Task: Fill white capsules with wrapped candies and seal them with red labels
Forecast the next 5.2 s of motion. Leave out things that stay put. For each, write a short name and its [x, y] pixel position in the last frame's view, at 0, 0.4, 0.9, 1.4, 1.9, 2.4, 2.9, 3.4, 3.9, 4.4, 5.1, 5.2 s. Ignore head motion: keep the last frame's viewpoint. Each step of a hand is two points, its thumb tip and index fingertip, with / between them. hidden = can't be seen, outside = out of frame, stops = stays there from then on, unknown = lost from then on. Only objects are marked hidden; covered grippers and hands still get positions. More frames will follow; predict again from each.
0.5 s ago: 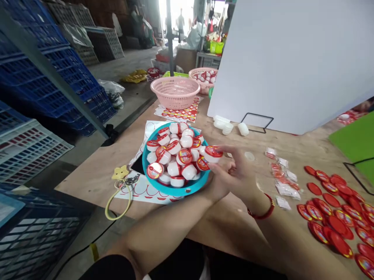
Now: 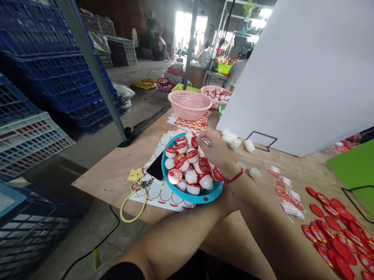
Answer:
white capsule cup: [241, 166] [248, 170] [256, 176] [265, 181] [271, 185] [265, 183] [279, 185] [274, 186] [280, 192] [278, 194] [285, 196] [280, 192]
red and white wrapped candy: hidden hidden hidden hidden [278, 184] [282, 180] [259, 185] [253, 183] [252, 189] [250, 188] [253, 189] [250, 185]
round red labelled lid: hidden hidden hidden hidden hidden hidden hidden hidden hidden [313, 227] [279, 192] [265, 184]
right hand: [199, 138]/[198, 139] [212, 127]/[207, 125] [245, 174]/[247, 160] [263, 177]/[262, 166] [281, 185]/[276, 182] [279, 183]/[277, 179] [258, 186]/[255, 180] [257, 193]/[256, 174] [262, 206]/[268, 188] [308, 229]/[301, 217] [280, 199]/[278, 188] [267, 191]/[263, 180]

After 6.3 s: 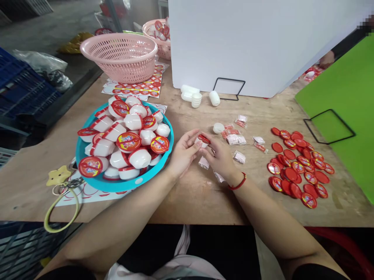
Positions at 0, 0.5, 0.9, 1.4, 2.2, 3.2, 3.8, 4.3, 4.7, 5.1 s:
round red labelled lid: [204, 138] [207, 140] [206, 140] [205, 142] [208, 143] [198, 147] [202, 145] [204, 143] stops
left hand: [203, 142]/[199, 131] [208, 147]/[202, 136] [209, 146]/[201, 137] [203, 143]/[197, 137] [203, 144]/[205, 136] [202, 151]/[200, 133] [206, 148]/[201, 131] [205, 147]/[202, 133] [204, 144]/[205, 134] [203, 145]/[203, 138]

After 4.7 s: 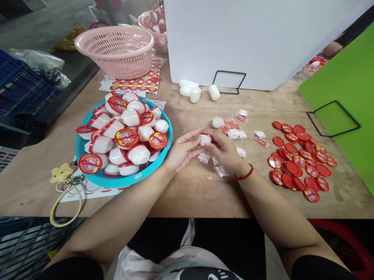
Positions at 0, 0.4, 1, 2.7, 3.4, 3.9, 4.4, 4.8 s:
white capsule cup: [205, 140] [205, 142] [205, 144] [68, 153] [79, 150] stops
white capsule cup: [218, 122] [218, 122] [218, 122] [218, 122] [218, 122] [218, 122] [218, 122] [201, 136]
right hand: [204, 144]/[200, 134] [206, 146]/[200, 137] [206, 146]/[199, 139] [50, 155]/[62, 150] unknown

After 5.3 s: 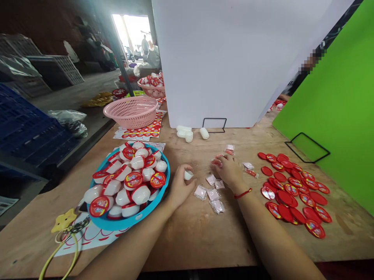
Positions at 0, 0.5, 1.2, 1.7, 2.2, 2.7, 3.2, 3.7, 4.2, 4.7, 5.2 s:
white capsule cup: [188, 175] [187, 173] [192, 173] [192, 175] [192, 177] [191, 176] [195, 180] [196, 180] [194, 182] [197, 180] [199, 182]
red and white wrapped candy: [217, 163] [214, 162] [194, 169] [192, 173] [192, 175] [194, 173] [196, 179] [195, 179] hidden hidden hidden
round red labelled lid: hidden hidden hidden hidden hidden hidden [266, 166] [201, 168] [195, 179] [199, 175] [202, 178]
left hand: [192, 179]/[192, 170] [193, 176]/[192, 167] [196, 173]/[197, 166] [191, 168]/[195, 165] [193, 169]/[198, 167] [198, 173]/[196, 166] [200, 178]/[196, 175] [197, 175]/[194, 167] [195, 178]/[193, 169] [195, 172]/[197, 166] [198, 176]/[202, 172]
right hand: [214, 164]/[215, 158] [212, 161]/[210, 160] [198, 177]/[193, 173] [198, 178]/[194, 177] [195, 179]/[194, 182] [194, 178]/[194, 177] [267, 173]/[264, 167] [203, 170]/[207, 167] [190, 188]/[188, 174] [194, 186]/[196, 181] [199, 187]/[199, 184]

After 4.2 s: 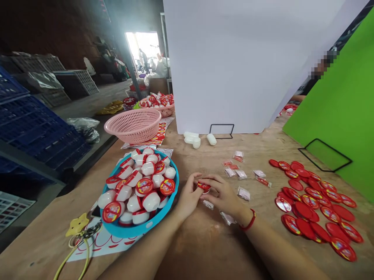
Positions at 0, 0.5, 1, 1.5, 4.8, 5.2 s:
white capsule cup: [203, 190] [207, 188] [209, 189] [212, 195] [124, 217] [124, 217]
round red labelled lid: [204, 186] [208, 182] [212, 185] [215, 190] [131, 212] [131, 212]
left hand: [204, 186]/[202, 176] [205, 180]/[206, 173] [208, 184]/[211, 180] [211, 189]/[212, 184] [203, 179]/[202, 174] [203, 184]/[206, 176]
right hand: [200, 197]/[198, 181] [204, 194]/[205, 188] [209, 196]/[209, 192] [212, 201]/[212, 198] [201, 162]/[199, 154] [213, 154]/[216, 144]

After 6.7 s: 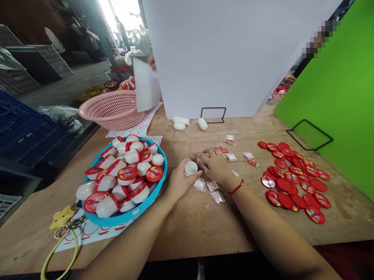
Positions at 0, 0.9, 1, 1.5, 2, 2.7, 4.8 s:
white capsule cup: [191, 168] [187, 167] [187, 167] [189, 168] [194, 170] [196, 172] [198, 174]
red and white wrapped candy: hidden hidden hidden [211, 171] [211, 172] [197, 170] [197, 172]
left hand: [200, 172]/[193, 166] [194, 169]/[189, 161] [194, 169]/[189, 161] [194, 172]/[192, 161] [196, 175]/[198, 164] stops
right hand: [199, 161]/[196, 155] [208, 152]/[207, 149] [208, 154]/[207, 151] [216, 163]/[213, 161] [214, 169]/[212, 170] [204, 169]/[200, 165] unknown

